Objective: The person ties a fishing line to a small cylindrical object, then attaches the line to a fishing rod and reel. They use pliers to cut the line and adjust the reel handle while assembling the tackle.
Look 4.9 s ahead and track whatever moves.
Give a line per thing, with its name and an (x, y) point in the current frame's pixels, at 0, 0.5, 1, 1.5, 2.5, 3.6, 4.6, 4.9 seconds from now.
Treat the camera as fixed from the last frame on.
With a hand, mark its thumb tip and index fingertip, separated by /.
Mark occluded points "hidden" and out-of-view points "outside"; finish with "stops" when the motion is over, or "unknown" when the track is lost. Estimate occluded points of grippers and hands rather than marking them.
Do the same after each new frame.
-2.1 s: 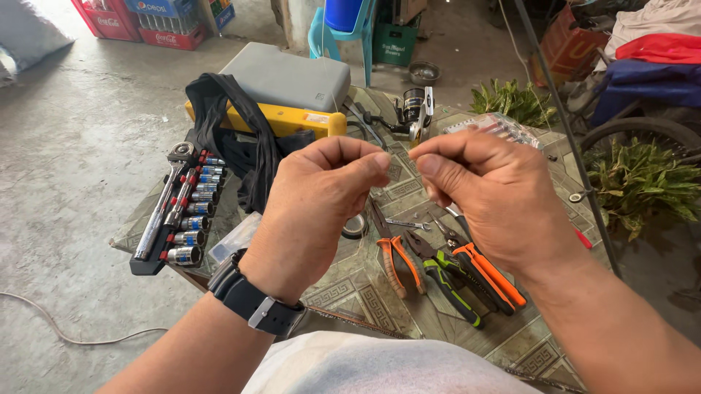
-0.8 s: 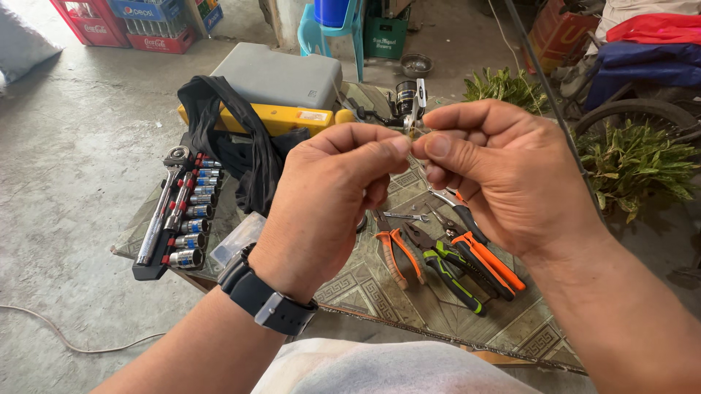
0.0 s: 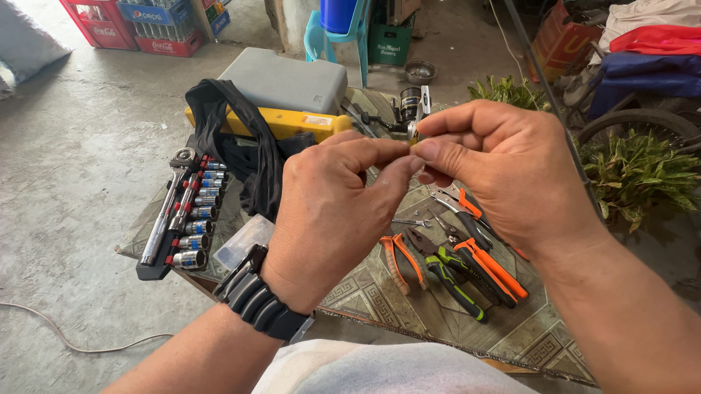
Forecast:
thin fishing line: (414, 149) (399, 153) (400, 137) (380, 119) (396, 134) (400, 156) (396, 159) (400, 173)
yellow cylindrical fishing float: (342, 124) (339, 117) (334, 124) (336, 110) (333, 118) (344, 121) (331, 116) (348, 124)
left hand: (409, 162)/(407, 152) (387, 150)/(390, 154) (384, 147)/(386, 148) (364, 129)/(360, 135) (385, 137)/(386, 141) (401, 157)/(378, 165) (395, 176)/(391, 171) (399, 178)/(392, 174)
right hand: (430, 143)/(421, 131) (436, 117)/(441, 87) (404, 158)/(403, 148) (408, 174)/(407, 171) (406, 148)/(411, 135) (412, 164)/(409, 163) (413, 154)/(407, 140) (413, 148)/(398, 135)

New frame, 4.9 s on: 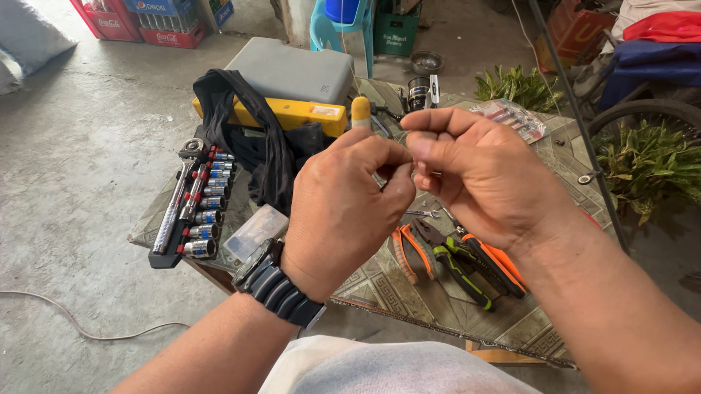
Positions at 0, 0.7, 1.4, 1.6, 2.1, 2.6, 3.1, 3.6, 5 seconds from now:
thin fishing line: (413, 162) (422, 127) (423, 143) (420, 135) (434, 127) (429, 132) (432, 119) (435, 144) (479, 163)
yellow cylindrical fishing float: (360, 112) (393, 108) (375, 112) (373, 104) (365, 106) (371, 111) (353, 100) (390, 116) hidden
left hand: (413, 166)/(405, 162) (406, 144)/(412, 149) (412, 160)/(415, 170) (404, 150)/(409, 154) (400, 126)/(392, 144) (417, 142)/(415, 158) (440, 129)/(432, 147) (442, 158)/(429, 175) (455, 156)/(455, 163)
right hand: (426, 137)/(410, 124) (452, 89)/(447, 81) (436, 107)/(438, 98) (440, 107)/(441, 99) (466, 133)/(460, 128) (448, 106)/(432, 114) (462, 72)/(452, 90) (457, 91)/(440, 104) (521, 152)/(507, 149)

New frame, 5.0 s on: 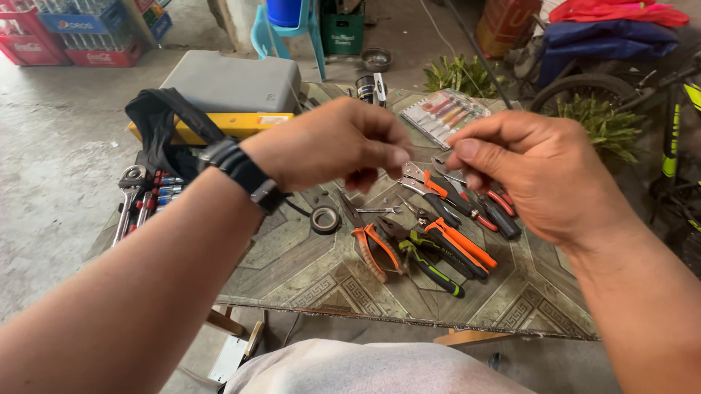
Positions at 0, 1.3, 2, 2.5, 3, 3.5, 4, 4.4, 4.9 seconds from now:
thin fishing line: (429, 160) (403, 164) (395, 158) (384, 145) (400, 154) (398, 165) (395, 142) (399, 147) (406, 159)
yellow cylindrical fishing float: hidden (314, 134) (294, 135) (296, 130) (288, 132) (289, 137) (305, 129) (300, 126) (294, 122)
left hand: (404, 156)/(406, 163) (394, 169)/(394, 173) (381, 155)/(382, 152) (384, 147)/(380, 128) (389, 154)/(394, 146) (385, 149)/(387, 159) (378, 144)/(387, 148) (385, 137)/(387, 140) (400, 142)/(396, 155)
right hand: (466, 144)/(453, 142) (415, 165)/(402, 166) (413, 136)/(399, 143) (403, 139)/(396, 153) (411, 148)/(409, 161) (404, 158)/(404, 163) (406, 144)/(404, 141) (421, 135)/(410, 137) (422, 147)/(420, 153)

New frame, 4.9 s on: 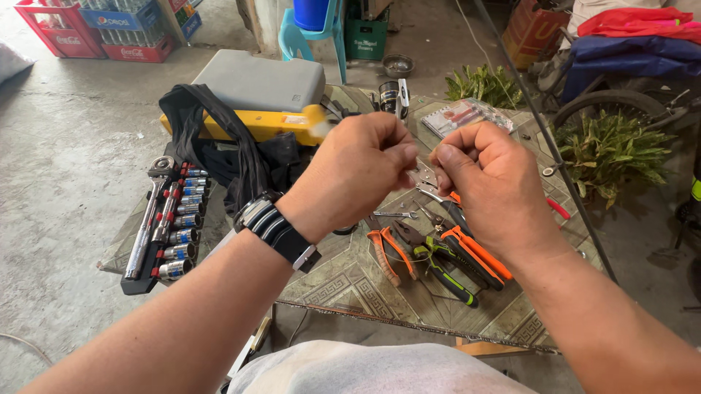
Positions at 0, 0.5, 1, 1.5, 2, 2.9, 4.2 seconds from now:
thin fishing line: (425, 162) (440, 159) (460, 170) (469, 181) (456, 174) (436, 123) (425, 163)
yellow cylindrical fishing float: (317, 120) (296, 121) (351, 122) (327, 135) (331, 118) hidden hidden
left hand: (421, 145)/(415, 157) (433, 153)/(419, 162) (447, 168)/(439, 175) (462, 181)/(456, 186) (448, 173)/(439, 173) (427, 123)/(429, 135) (414, 170)/(402, 169)
right hand: (442, 151)/(439, 156) (450, 161)/(448, 164) (477, 176)/(470, 176) (501, 162)/(492, 163) (496, 151)/(488, 156) (496, 82)/(486, 94) (458, 111)/(457, 115)

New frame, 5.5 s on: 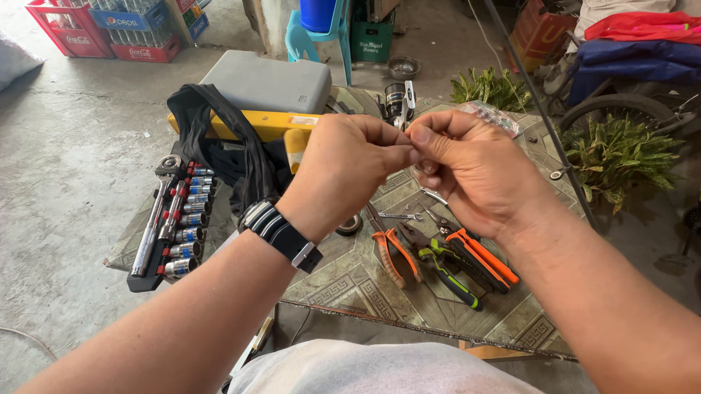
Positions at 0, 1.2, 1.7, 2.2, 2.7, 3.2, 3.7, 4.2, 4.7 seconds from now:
thin fishing line: (414, 144) (422, 144) (430, 146) (421, 144) (418, 145) (424, 141) (427, 140) (437, 131) (439, 150)
yellow cylindrical fishing float: (296, 149) hidden hidden hidden (310, 125) hidden hidden hidden hidden
left hand: (417, 150)/(407, 156) (408, 144)/(401, 152) (417, 141)/(422, 137) (415, 141)/(408, 151) (401, 153)/(400, 148) (412, 137)/(416, 144) (414, 137)/(412, 146) (423, 127)/(424, 136) (429, 153)/(430, 159)
right hand: (423, 127)/(417, 134) (423, 154)/(423, 143) (441, 124)/(430, 132) (429, 143)/(427, 147) (431, 141)/(424, 143) (443, 136)/(432, 139) (456, 125)/(442, 134) (460, 101)/(444, 120) (462, 114)/(457, 126)

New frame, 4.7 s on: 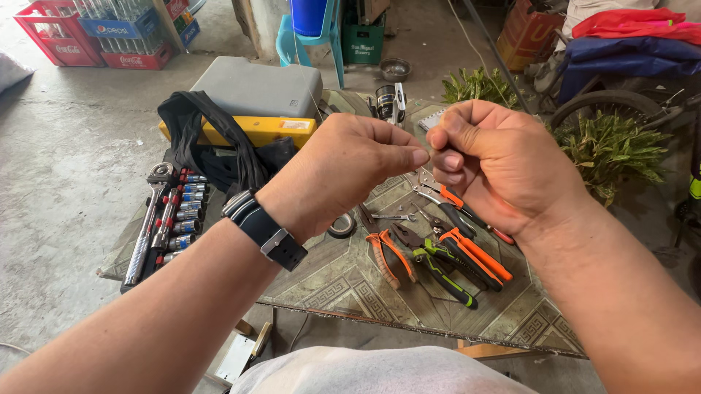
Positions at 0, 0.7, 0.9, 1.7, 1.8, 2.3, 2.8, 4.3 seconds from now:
thin fishing line: (430, 151) (419, 131) (423, 132) (401, 144) (400, 153) (389, 140) (382, 131) (401, 181)
yellow cylindrical fishing float: hidden hidden hidden hidden hidden (336, 177) hidden (276, 132)
left hand: (420, 154)/(422, 160) (405, 137)/(410, 145) (417, 137)/(416, 143) (397, 129)/(396, 138) (394, 133)/(389, 142) (329, 47)/(322, 81) (339, 41)/(333, 76) (396, 165)/(401, 171)
right hand: (453, 115)/(448, 127) (459, 97)/(449, 115) (453, 103)/(451, 118) (435, 134)/(407, 151) (427, 151)/(408, 169) (435, 149)/(420, 164) (431, 151)/(419, 156) (422, 181)/(414, 190)

